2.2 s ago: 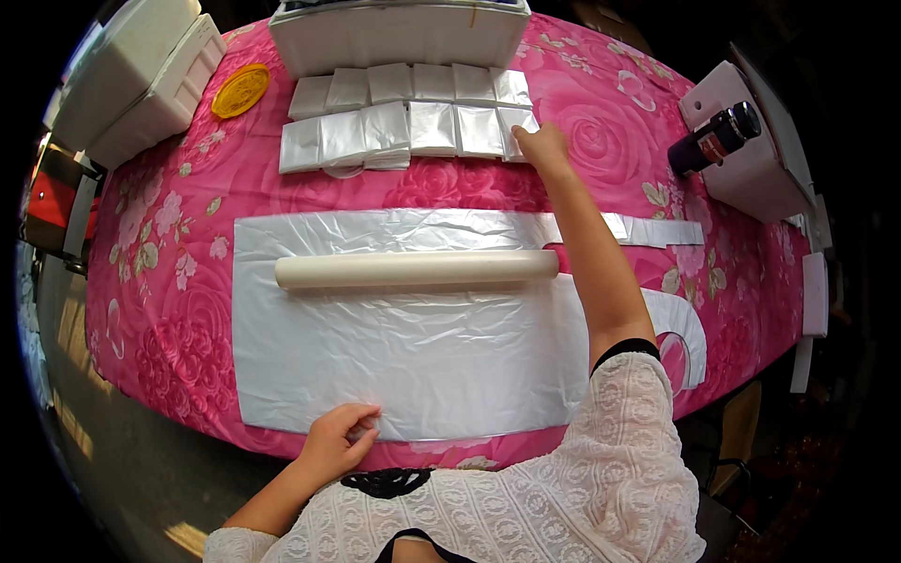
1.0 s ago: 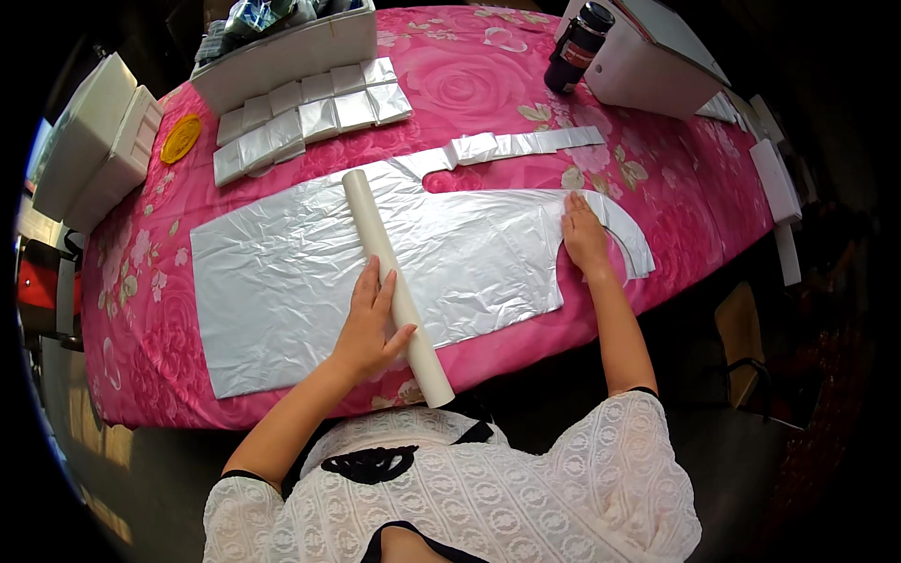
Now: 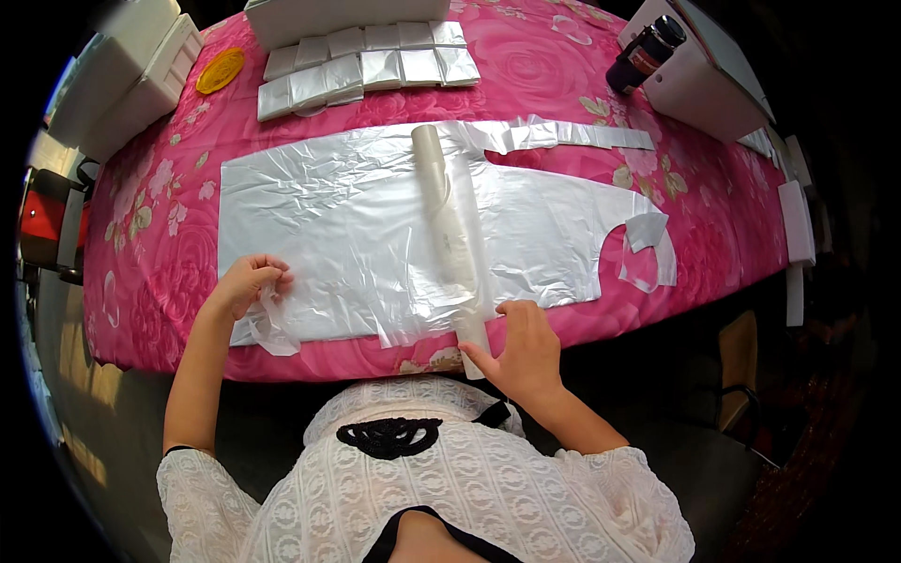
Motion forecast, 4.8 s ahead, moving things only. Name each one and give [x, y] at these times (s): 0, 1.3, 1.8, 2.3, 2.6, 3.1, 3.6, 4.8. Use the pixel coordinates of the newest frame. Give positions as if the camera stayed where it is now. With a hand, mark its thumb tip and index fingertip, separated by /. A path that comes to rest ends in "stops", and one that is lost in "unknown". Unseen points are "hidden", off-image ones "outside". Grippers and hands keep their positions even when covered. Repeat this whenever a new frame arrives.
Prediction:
white plastic tube: [452, 249] [476, 243] [477, 241] [477, 241] [477, 241] [477, 241] [450, 245] [258, 276]
thin white plastic apron: [380, 239] [390, 227] [394, 230] [405, 213] [412, 203] [374, 239] [360, 236] [266, 237]
left hand: [282, 271]/[287, 269] [454, 275]/[450, 224] [447, 277]/[442, 225] [434, 252]/[426, 196] [369, 207]/[365, 180] [238, 287]/[238, 276] [279, 279]/[285, 268] [293, 370]/[266, 337]
right hand: [467, 346]/[493, 323] [462, 196]/[468, 201] [583, 102]/[570, 98] [573, 58]/[546, 49] [332, 259]/[332, 162] [493, 211]/[509, 166] [433, 281]/[424, 230] [247, 273]/[249, 214]

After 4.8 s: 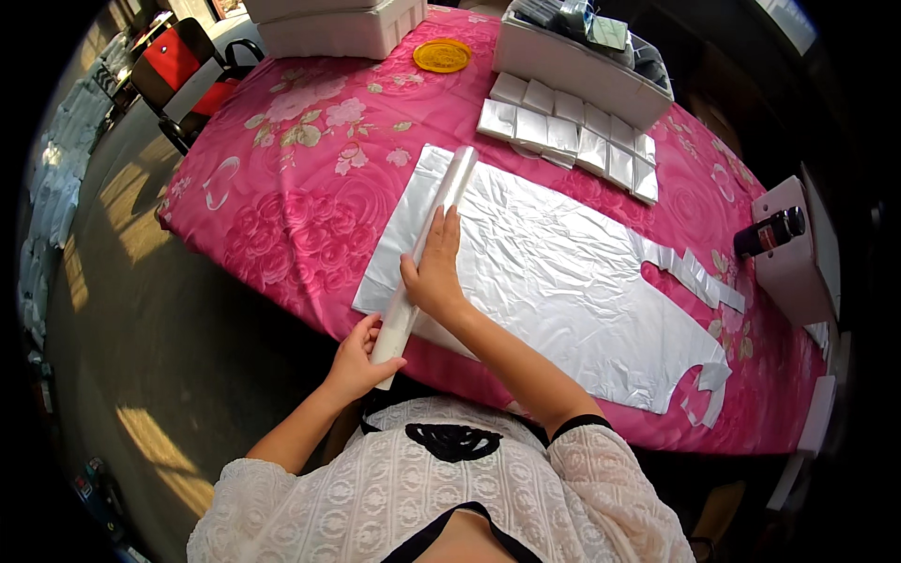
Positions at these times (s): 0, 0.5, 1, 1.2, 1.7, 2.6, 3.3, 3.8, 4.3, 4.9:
white plastic tube: [424, 265] [547, 246] [566, 248] [567, 248] [559, 268] [459, 342] [436, 362] [511, 345] [525, 303] [591, 282]
thin white plastic apron: [434, 232] [558, 211] [575, 220] [578, 218] [571, 237] [493, 314] [541, 299] [555, 295] [537, 283] [523, 294]
left hand: [404, 360]/[384, 316] [480, 370]/[495, 352] [510, 337]/[506, 336] [516, 362]/[509, 340] [522, 392]/[529, 362] [430, 387]/[428, 384] [395, 413]/[398, 400] [418, 361]/[432, 335] [483, 390]/[515, 347] [493, 411]/[521, 358]
right hand: [405, 254]/[439, 206] [529, 241]/[520, 216] [544, 274]/[536, 238] [543, 274]/[536, 239] [545, 271]/[538, 247] [577, 250]/[572, 249] [616, 254]/[612, 258] [617, 245]/[613, 248] [583, 232]/[581, 233] [599, 309]/[609, 280]

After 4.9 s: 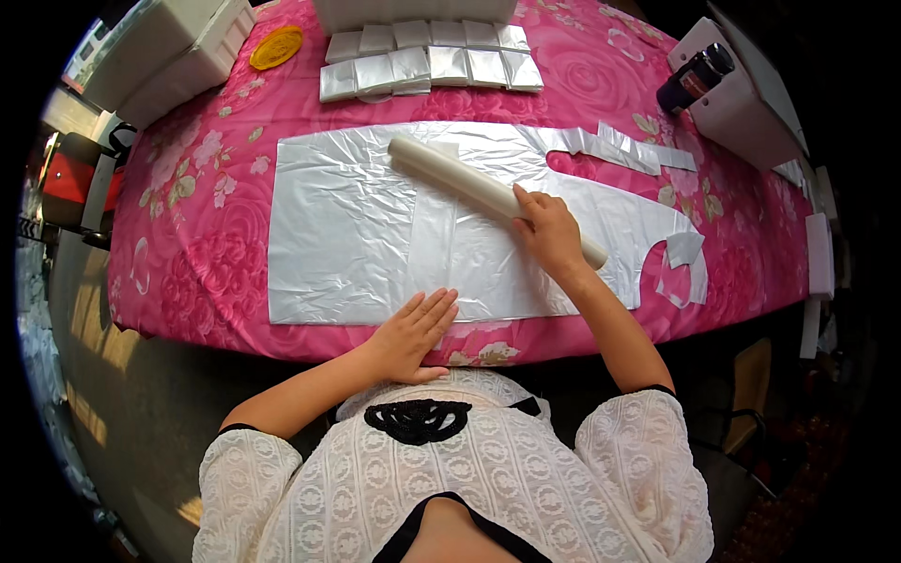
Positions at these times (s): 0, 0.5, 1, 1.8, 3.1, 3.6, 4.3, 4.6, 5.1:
white plastic tube: [497, 198] [442, 261] [436, 175] stops
thin white plastic apron: [432, 239] [434, 230] [436, 275] [435, 298] [439, 229] [431, 255] [441, 241] [442, 244] [403, 288]
left hand: [447, 370]/[452, 306] [437, 363]/[459, 321] [419, 370]/[438, 345] [422, 303]/[430, 271] [424, 272]/[425, 263] [423, 291]/[416, 264] [453, 277]/[431, 220] [463, 290]/[425, 219] [368, 337]/[377, 337]
right hand: [517, 223]/[516, 190] [476, 266]/[450, 239] [463, 245]/[432, 225] [461, 288]/[449, 274] [468, 242]/[444, 230] [452, 259]/[451, 260] [443, 239]/[460, 255] [448, 252]/[458, 250] [384, 280]/[382, 236]

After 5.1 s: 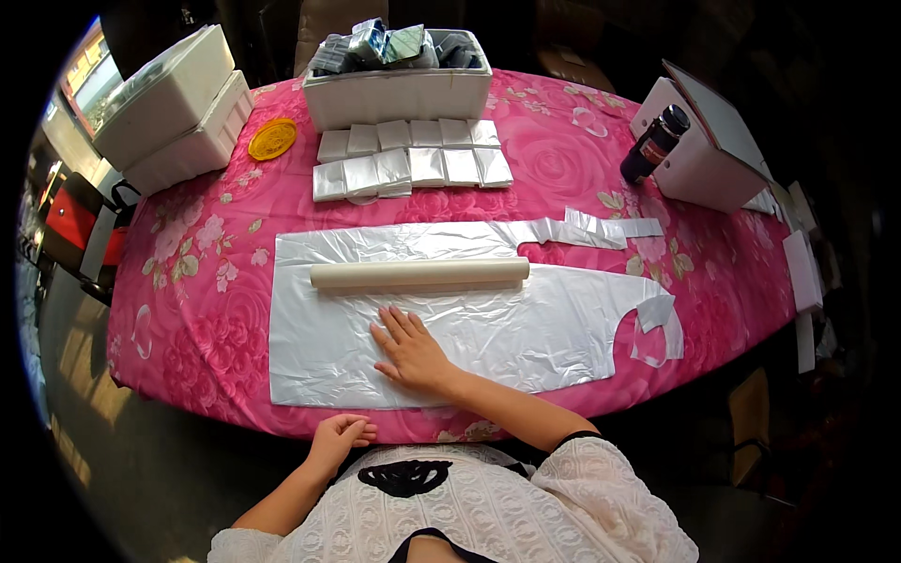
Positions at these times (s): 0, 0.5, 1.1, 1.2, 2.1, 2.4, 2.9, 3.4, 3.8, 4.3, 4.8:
white plastic tube: [420, 273] [420, 273] [420, 273] [420, 273] [420, 273] [420, 273] [420, 273] [427, 284] [462, 333] [485, 342] [496, 337]
thin white plastic apron: [393, 375] [357, 416] [376, 392] [376, 392] [404, 349] [440, 254] [504, 164] stops
thin white plastic apron: [458, 321] [458, 321] [458, 321] [458, 321] [458, 321] [458, 321] [458, 321] [458, 321] [458, 321] [516, 325] [522, 336]
left hand: [362, 418]/[370, 418] [353, 428]/[352, 427] [369, 411]/[368, 411] [370, 410]/[369, 410] [386, 368]/[381, 362] [408, 300]/[409, 266] [379, 335]/[378, 300] [402, 373]/[401, 335] [473, 383]/[469, 324] [496, 392]/[499, 341] [459, 354]/[464, 350]
right hand: [376, 367]/[373, 327] [421, 262]/[426, 232] [500, 174]/[507, 173] [500, 174]/[507, 173] [434, 220]/[435, 186] [454, 262]/[445, 248] [497, 172]/[521, 171] [476, 308]/[476, 271] [514, 339]/[514, 307] [647, 292]/[648, 295] [444, 406]/[441, 385]

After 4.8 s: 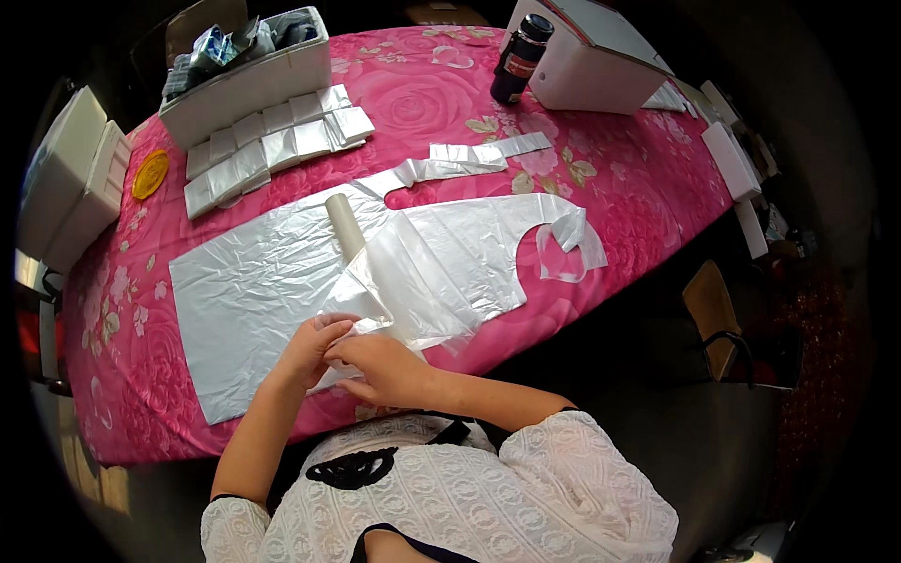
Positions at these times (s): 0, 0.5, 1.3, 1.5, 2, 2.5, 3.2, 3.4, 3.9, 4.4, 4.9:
white plastic tube: [380, 289] [380, 289] [380, 289] [380, 289] [378, 302] [403, 293] [397, 291] [398, 286] [398, 286] [398, 286] [393, 294]
thin white plastic apron: [387, 289] [313, 311] [351, 290] [366, 286] [335, 296] [323, 285] [323, 285] [312, 276] [321, 290] [300, 288] [251, 316]
left hand: [348, 325]/[356, 319] [242, 334]/[257, 351] [266, 338]/[271, 341] [253, 334]/[259, 338] [223, 338]/[224, 344] [255, 311]/[255, 289] [395, 315]/[379, 273] [396, 316]/[380, 273] [398, 318]/[381, 275] [406, 311]/[387, 270] [398, 315]/[383, 268]
right hand: [343, 382]/[332, 361] [364, 392]/[350, 369] [409, 260]/[408, 260] [564, 203]/[563, 203] [402, 399]/[431, 386] [430, 384]/[451, 377] [368, 226]/[384, 238] [385, 172]/[374, 179] [567, 99]/[555, 93] [185, 348]/[181, 326] [397, 288]/[378, 260]

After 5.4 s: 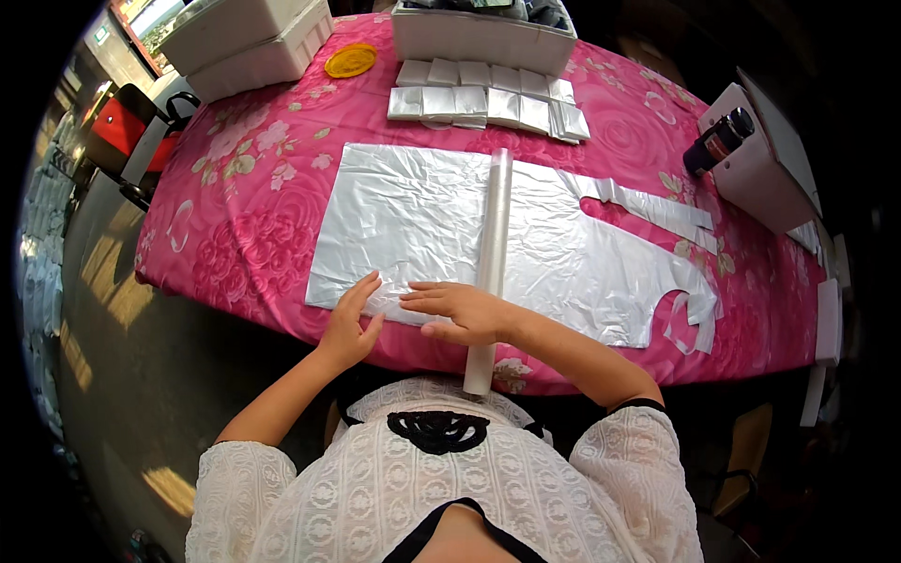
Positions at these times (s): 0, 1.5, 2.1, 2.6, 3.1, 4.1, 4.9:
white plastic tube: [490, 272] [432, 207] [437, 276] [426, 326] [408, 336] [489, 278] [579, 241]
thin white plastic apron: [458, 239] [421, 184] [454, 241] [453, 289] [485, 262] [502, 232] [491, 260]
left hand: [379, 317]/[378, 282] [412, 347]/[432, 333] [402, 305]/[420, 329] [394, 368]/[401, 376] [378, 387]/[379, 384] [462, 365]/[479, 307] [464, 374]/[487, 318]
right hand: [424, 333]/[403, 307] [419, 182]/[419, 164] [424, 253]/[437, 246] [518, 209]/[514, 216] [540, 206]/[539, 212] [534, 179]/[534, 183] [589, 260]/[589, 233]

